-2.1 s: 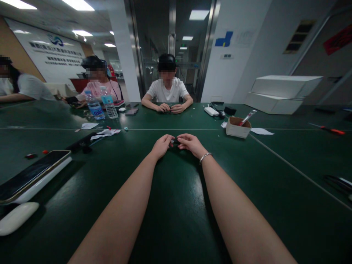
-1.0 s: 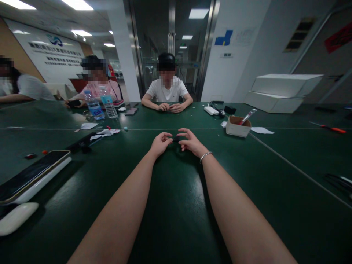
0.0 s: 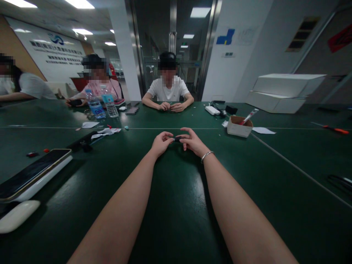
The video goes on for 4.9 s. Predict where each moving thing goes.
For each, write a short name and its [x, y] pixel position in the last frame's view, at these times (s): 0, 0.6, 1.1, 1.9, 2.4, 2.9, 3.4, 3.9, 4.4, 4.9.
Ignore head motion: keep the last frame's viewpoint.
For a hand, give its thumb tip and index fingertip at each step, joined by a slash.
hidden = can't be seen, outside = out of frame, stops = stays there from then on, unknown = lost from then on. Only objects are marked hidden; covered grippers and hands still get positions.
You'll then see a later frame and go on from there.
right hand: [180, 137]/[181, 130] [180, 137]/[180, 133] [179, 139]/[178, 137] stops

